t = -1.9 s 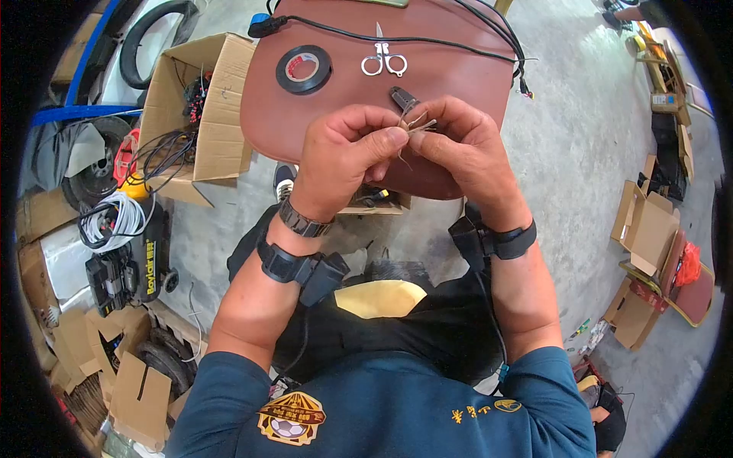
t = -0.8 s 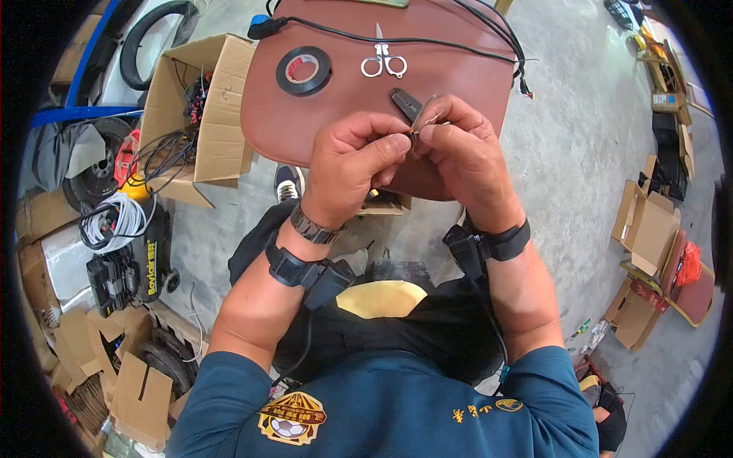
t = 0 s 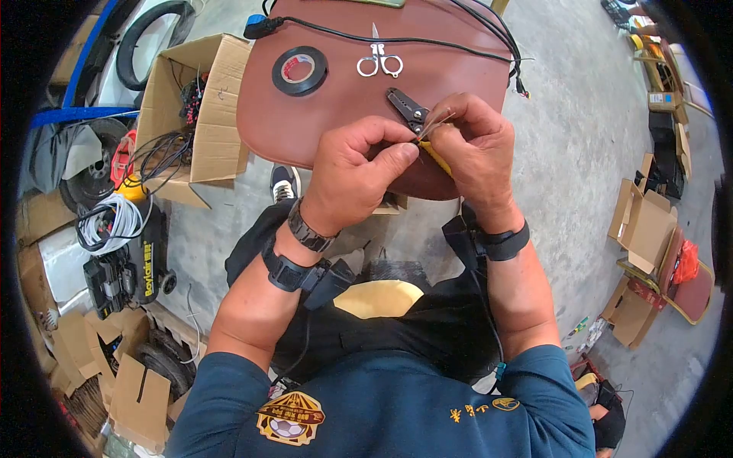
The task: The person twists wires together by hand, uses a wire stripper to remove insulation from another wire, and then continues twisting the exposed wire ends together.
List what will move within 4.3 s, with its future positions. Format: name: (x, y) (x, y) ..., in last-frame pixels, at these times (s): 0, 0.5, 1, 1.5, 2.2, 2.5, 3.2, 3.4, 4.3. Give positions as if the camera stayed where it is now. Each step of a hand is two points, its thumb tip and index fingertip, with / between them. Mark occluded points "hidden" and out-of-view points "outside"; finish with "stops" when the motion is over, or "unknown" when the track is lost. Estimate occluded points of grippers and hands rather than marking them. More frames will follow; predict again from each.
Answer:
short black cable with exposed wire strands: (418, 139) (412, 136) (411, 136) (401, 126) (385, 110) (385, 111) (387, 113) stops
left hand: (411, 151)/(413, 141) (402, 145)/(404, 137) (400, 141)/(406, 136) (393, 129)/(398, 129) (370, 112)/(381, 107) (373, 118)/(380, 110) (378, 120)/(383, 108) (382, 123)/(382, 110) (381, 128)/(384, 110)
right hand: (436, 127)/(433, 123) (491, 88)/(485, 85) (432, 129)/(422, 122) (429, 132)/(427, 122) (435, 108)/(422, 114) (409, 131)/(403, 139) (391, 139)/(392, 148) (390, 142)/(392, 150) (410, 130)/(400, 139)

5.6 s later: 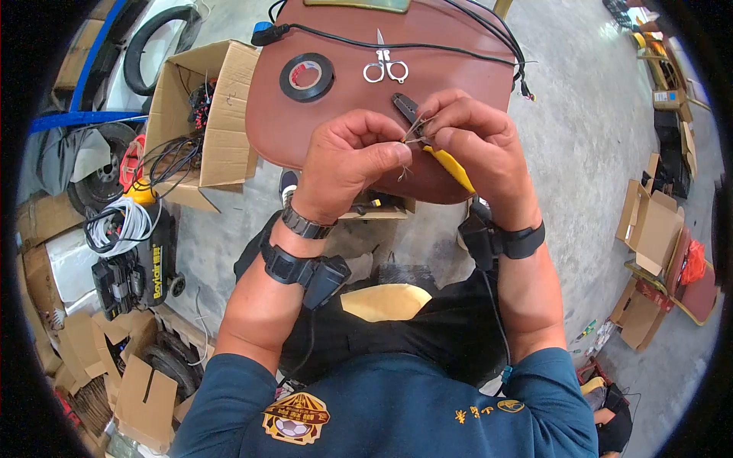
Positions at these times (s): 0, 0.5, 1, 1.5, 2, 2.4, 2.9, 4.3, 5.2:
short black cable with exposed wire strands: (405, 142) (392, 120) (387, 120) (394, 125) (392, 125) (394, 129) (409, 149) (392, 121) (390, 123)
left hand: (403, 149)/(402, 135) (387, 126)/(387, 117) (383, 126)/(379, 114) (391, 131)/(384, 117) (385, 133)/(383, 118) (386, 136)/(384, 122) (406, 159)/(403, 144) (382, 124)/(382, 113) (379, 129)/(382, 118)
right hand: (441, 137)/(434, 134) (421, 149)/(419, 136) (414, 150)/(411, 138) (423, 127)/(415, 119) (416, 131)/(410, 117) (423, 140)/(409, 103) (440, 132)/(430, 132) (414, 143)/(411, 149) (414, 135)/(408, 136)

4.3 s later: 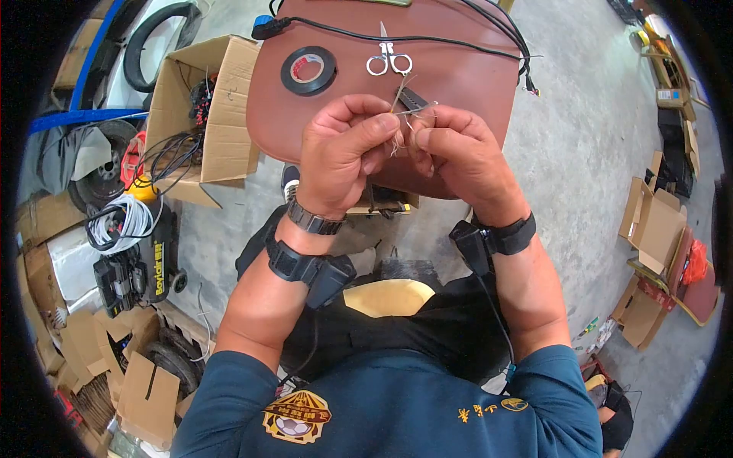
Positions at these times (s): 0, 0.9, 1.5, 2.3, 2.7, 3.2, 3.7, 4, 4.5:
short black cable with exposed wire strands: (396, 114) (394, 116) (411, 141) (415, 149) (416, 150) (408, 134) (402, 123) (403, 126) (395, 114)
left hand: (386, 118)/(386, 106) (383, 122)/(386, 111) (400, 144)/(402, 133) (408, 154)/(408, 145) (410, 156)/(407, 147) (400, 139)/(402, 130) (398, 126)/(397, 119) (400, 131)/(399, 122) (391, 121)/(387, 109)
right hand: (419, 137)/(416, 143) (418, 129)/(413, 130) (430, 130)/(423, 126) (431, 142)/(419, 148) (431, 143)/(423, 145) (426, 130)/(418, 131) (418, 127)/(422, 119) (419, 130)/(421, 124) (418, 130)/(420, 118)

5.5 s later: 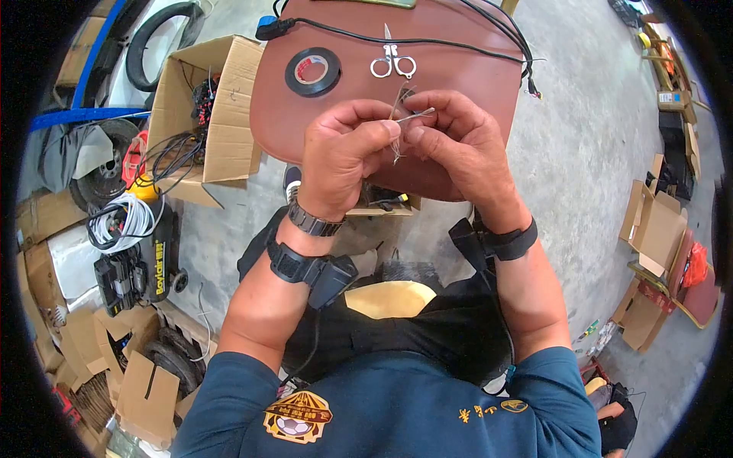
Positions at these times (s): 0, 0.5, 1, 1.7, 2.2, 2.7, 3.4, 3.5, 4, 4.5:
short black cable with exposed wire strands: (395, 121) (405, 129) (402, 126) (404, 129) (414, 135) (407, 129) (407, 132) (410, 132) (405, 126) (407, 133)
left hand: (389, 128)/(394, 115) (409, 139)/(407, 127) (406, 134)/(403, 125) (405, 133)/(408, 129) (418, 146)/(415, 134) (406, 134)/(405, 130) (411, 140)/(410, 131) (414, 144)/(411, 134) (406, 136)/(405, 127) (409, 142)/(408, 131)
right hand: (415, 133)/(408, 106) (432, 128)/(423, 105) (436, 125)/(427, 101) (424, 139)/(421, 124) (430, 132)/(425, 134) (435, 133)/(432, 118) (433, 134)/(436, 124) (435, 131)/(438, 122) (433, 128)/(429, 105) (426, 138)/(424, 123)

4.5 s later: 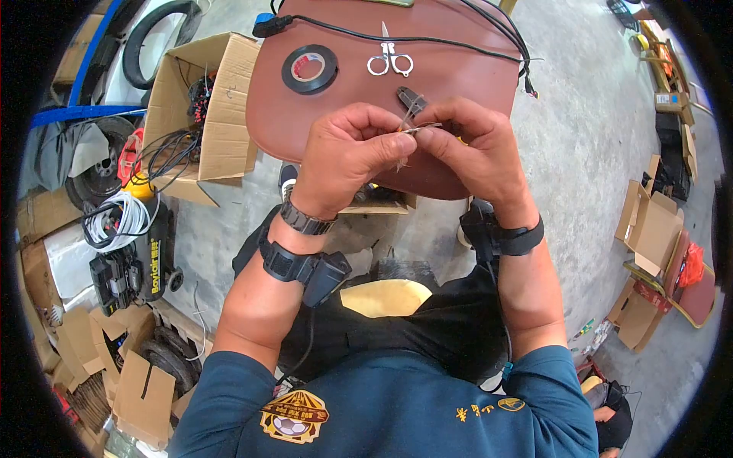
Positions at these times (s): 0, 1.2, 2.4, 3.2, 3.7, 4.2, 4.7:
short black cable with exposed wire strands: (404, 131) (399, 123) (406, 130) (403, 126) (414, 133) (424, 138) (409, 121)
left hand: (406, 140)/(405, 129) (405, 133)/(400, 121) (411, 142)/(408, 130) (400, 132)/(406, 121) (412, 141)/(413, 133) (415, 145)/(420, 139) (404, 129)/(405, 123)
right hand: (423, 137)/(421, 121) (435, 116)/(430, 111) (430, 121)/(427, 131) (439, 108)/(429, 106) (444, 120)/(434, 113) (439, 118)/(433, 112) (436, 120)/(434, 110)

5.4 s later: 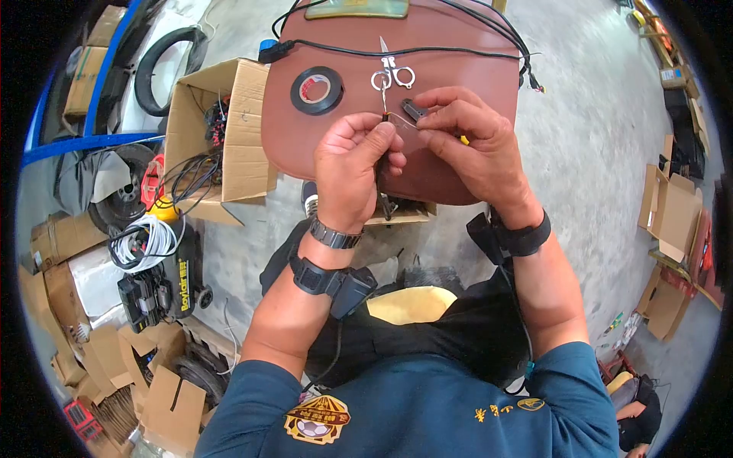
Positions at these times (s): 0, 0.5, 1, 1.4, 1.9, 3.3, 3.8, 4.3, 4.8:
short black cable with exposed wire strands: (385, 121) (399, 126) (429, 128) (432, 120) (424, 123) (426, 128) (432, 134) (437, 183) (432, 157)
left hand: (386, 126)/(384, 122) (402, 133)/(395, 129) (431, 139)/(425, 130) (432, 132)/(428, 122) (423, 134)/(419, 127) (427, 140)/(424, 129) (430, 144)/(433, 131) (433, 188)/(437, 179) (429, 163)/(433, 154)
right hand: (429, 137)/(428, 127) (461, 108)/(460, 96) (459, 109)/(456, 104) (467, 111)/(466, 107) (463, 115)/(462, 113) (459, 117)/(458, 115) (456, 120)/(455, 118) (459, 159)/(453, 157) (451, 150)/(444, 146)

